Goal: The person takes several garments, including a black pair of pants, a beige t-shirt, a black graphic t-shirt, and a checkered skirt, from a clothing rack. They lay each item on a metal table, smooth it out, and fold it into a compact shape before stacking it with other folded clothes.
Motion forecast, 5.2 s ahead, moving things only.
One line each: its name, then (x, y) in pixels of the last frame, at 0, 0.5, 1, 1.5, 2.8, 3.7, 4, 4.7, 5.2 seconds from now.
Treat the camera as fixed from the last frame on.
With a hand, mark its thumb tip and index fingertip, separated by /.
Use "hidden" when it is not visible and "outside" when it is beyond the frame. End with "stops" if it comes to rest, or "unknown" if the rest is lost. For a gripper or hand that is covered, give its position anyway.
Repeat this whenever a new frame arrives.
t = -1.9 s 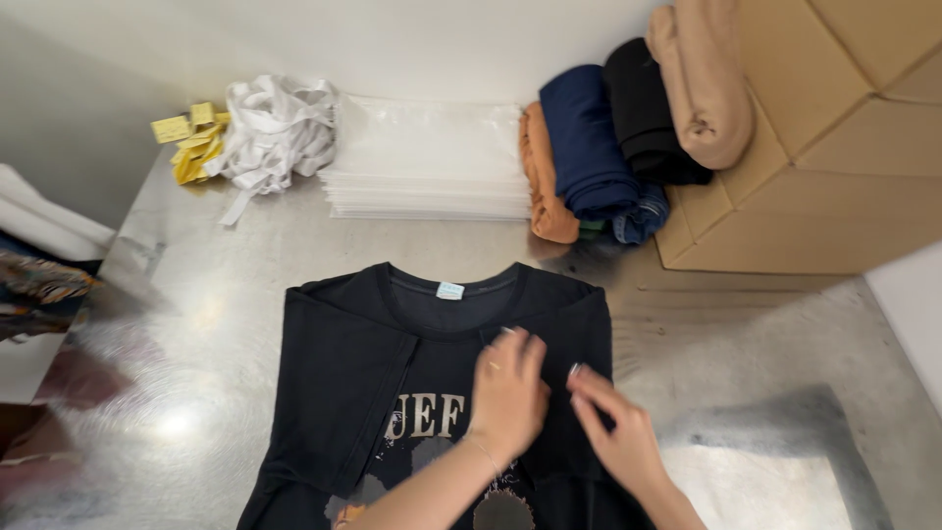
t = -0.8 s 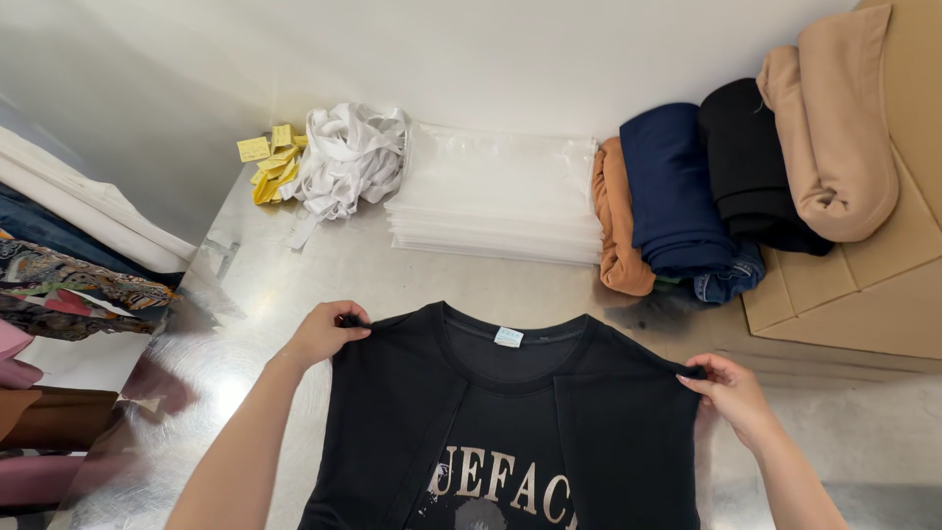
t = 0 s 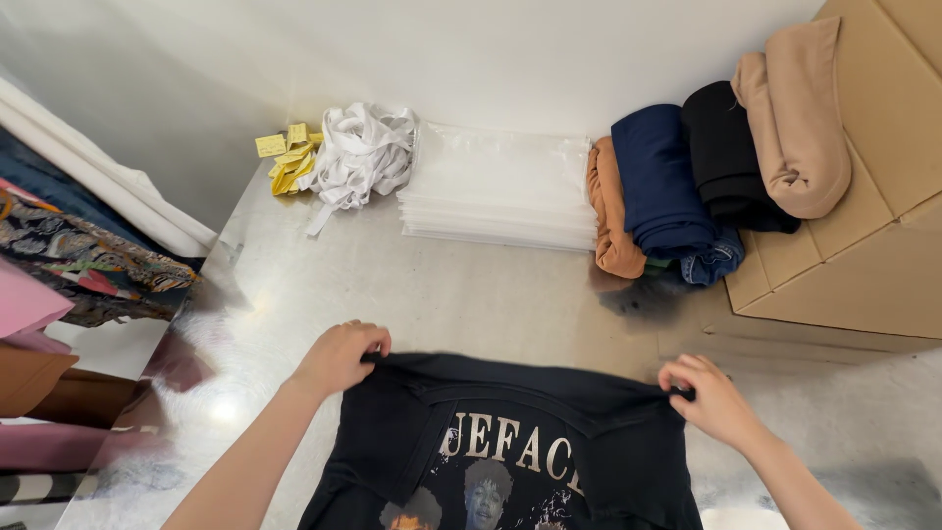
black graphic t-shirt: (503, 456) (497, 492) (497, 525) outside outside outside outside outside outside
left hand: (371, 367)/(381, 357) (371, 398)/(381, 369) (371, 455)/(371, 427) outside/(362, 506) (353, 505)/(355, 471) (348, 494)/(347, 470) (350, 529)/(350, 484) (360, 520)/(369, 457) outside/(345, 524)
right hand: (674, 402)/(668, 393) (645, 425)/(641, 395) (646, 486)/(648, 460) outside outside/(640, 492) (656, 516)/(642, 492) outside/(646, 526) outside/(625, 482) outside

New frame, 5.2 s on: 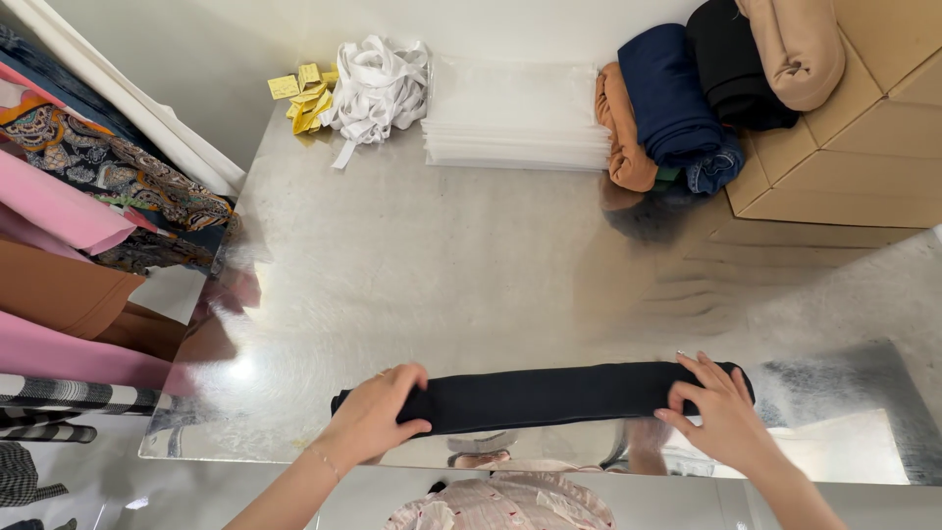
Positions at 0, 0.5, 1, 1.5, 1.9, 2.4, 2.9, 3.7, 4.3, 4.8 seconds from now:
black graphic t-shirt: (545, 396) (557, 410) (655, 371) (675, 360) (715, 212) (719, 44) (741, 23) (712, 59) (701, 41) (709, 51)
left hand: (427, 428)/(419, 397) (504, 399)/(505, 400) (650, 367)/(616, 330) (692, 382)/(643, 368) (715, 254)/(668, 257) (703, 31)/(653, 52) (722, 13)/(664, 41) (692, 61)/(658, 63) (692, 42)/(656, 48) (703, 51)/(639, 61)
right hand: (655, 411)/(675, 416) (590, 403)/(561, 388) (650, 397)/(593, 393) (683, 386)/(662, 392) (700, 275)/(705, 257) (771, 79)/(772, 53) (803, 67)/(799, 48) (735, 49)/(737, 20) (696, 77)/(688, 49) (710, 87)/(698, 38)

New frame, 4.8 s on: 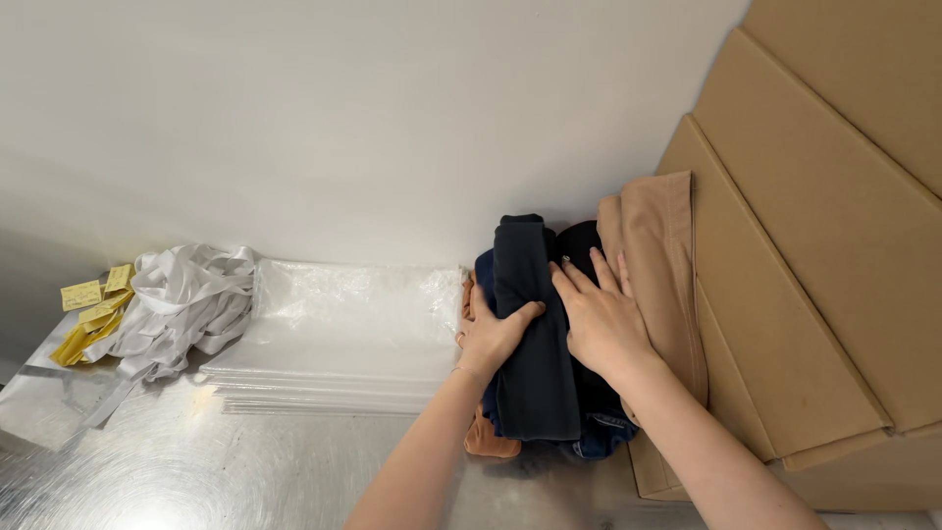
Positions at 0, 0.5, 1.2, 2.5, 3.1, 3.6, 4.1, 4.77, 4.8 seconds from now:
black graphic t-shirt: (531, 330) (534, 331) (532, 347) (516, 374) stops
left hand: (544, 306)/(488, 291) (552, 301)/(480, 269) (552, 289)/(549, 252) outside unknown
right hand: (577, 327)/(556, 267) (574, 310)/(559, 254) (522, 393)/(544, 347) unknown

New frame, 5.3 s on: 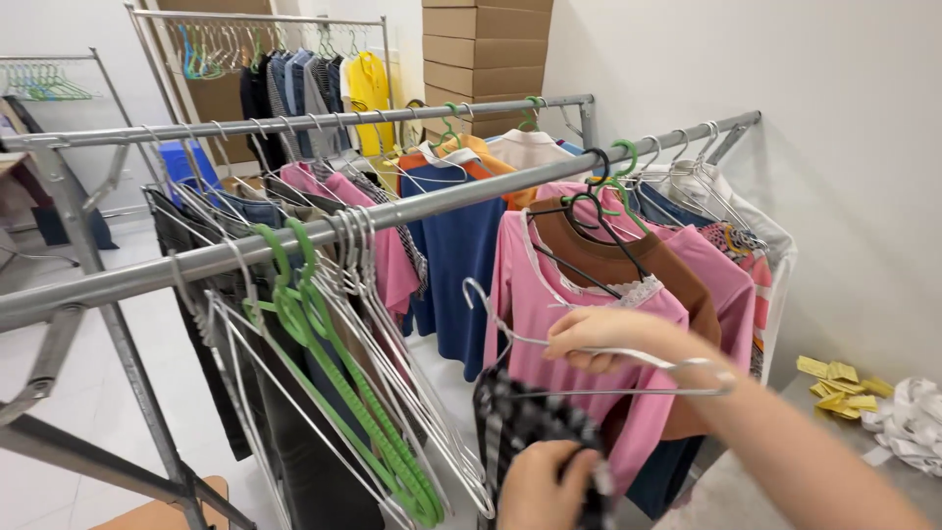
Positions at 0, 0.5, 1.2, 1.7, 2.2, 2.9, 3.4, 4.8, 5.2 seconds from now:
black and white checkered pants: (533, 442) (527, 492) outside outside outside hidden hidden hidden hidden
silver wire hanger: (589, 361) (484, 313) (460, 329) hidden hidden hidden hidden hidden hidden
left hand: (596, 458)/(590, 462) (501, 472)/(521, 477) (595, 501)/(600, 499) outside outside outside unknown
right hand: (545, 358)/(570, 354) (459, 296)/(487, 301) (615, 508)/(615, 468) outside unknown

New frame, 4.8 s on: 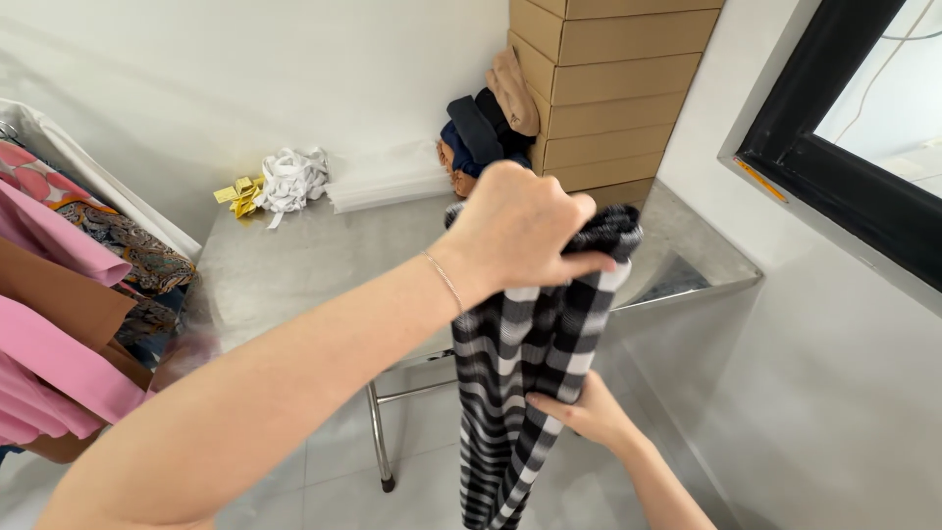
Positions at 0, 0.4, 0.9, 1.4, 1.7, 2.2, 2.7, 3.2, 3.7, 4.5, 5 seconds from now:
black and white checkered pants: (527, 361) (505, 366) (500, 385) (481, 356) (466, 286) (420, 298) (411, 285) (430, 273) (432, 278) (429, 285) (443, 276)
left hand: (618, 269)/(549, 232) (577, 284)/(504, 225) (563, 329)/(498, 260) (470, 252)/(401, 220) (282, 215)/(235, 241) (254, 297)/(207, 279) (475, 288)/(472, 267) (495, 283)/(496, 256) (506, 274)/(501, 262) (513, 275)/(506, 262) (425, 306)/(421, 292)
right hand: (530, 397)/(530, 376) (516, 446)/(528, 413) (506, 462)/(510, 423) (572, 412)/(581, 419) (693, 291)/(700, 288) (454, 247)/(449, 232) (585, 294)/(597, 274) (610, 224)/(612, 227) (588, 285)/(583, 267) (595, 213)/(605, 213) (552, 238)/(555, 226)

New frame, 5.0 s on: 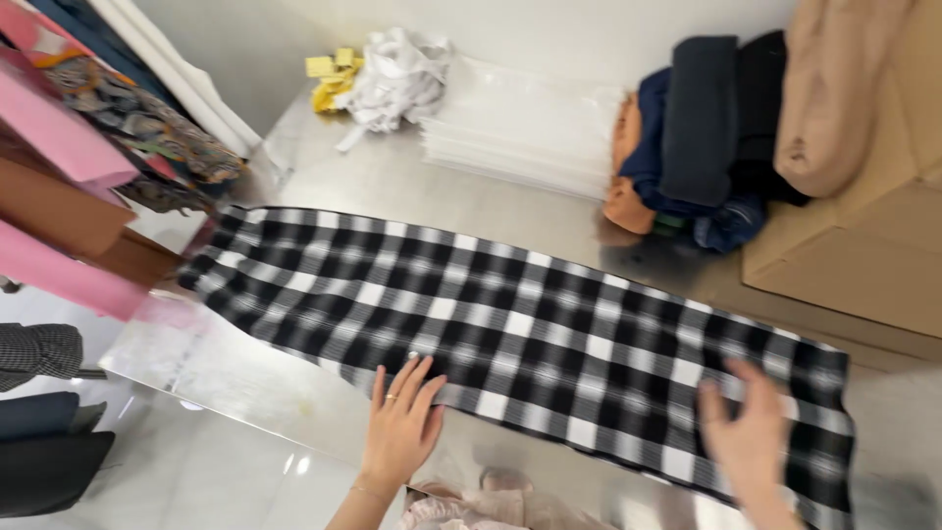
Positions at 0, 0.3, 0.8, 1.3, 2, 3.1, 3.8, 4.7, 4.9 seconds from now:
black and white checkered pants: (508, 339) (508, 339) (458, 327) (445, 317) (433, 305) (475, 324) (528, 348) (516, 340) (516, 345)
left hand: (442, 404)/(448, 380) (382, 391)/(398, 378) (230, 257)/(213, 255) (241, 251)/(227, 248) (278, 278)/(255, 263) (327, 326)/(330, 309) (356, 259)/(383, 259) (372, 242)/(388, 240) (353, 274)/(390, 280)
right hand: (713, 385)/(733, 366) (530, 366)/(555, 338) (455, 335)/(475, 305) (383, 312)/(394, 283) (260, 226)/(283, 213) (313, 254)/(353, 244) (309, 346)/(361, 309) (377, 387)/(402, 359) (334, 368)/(368, 338)

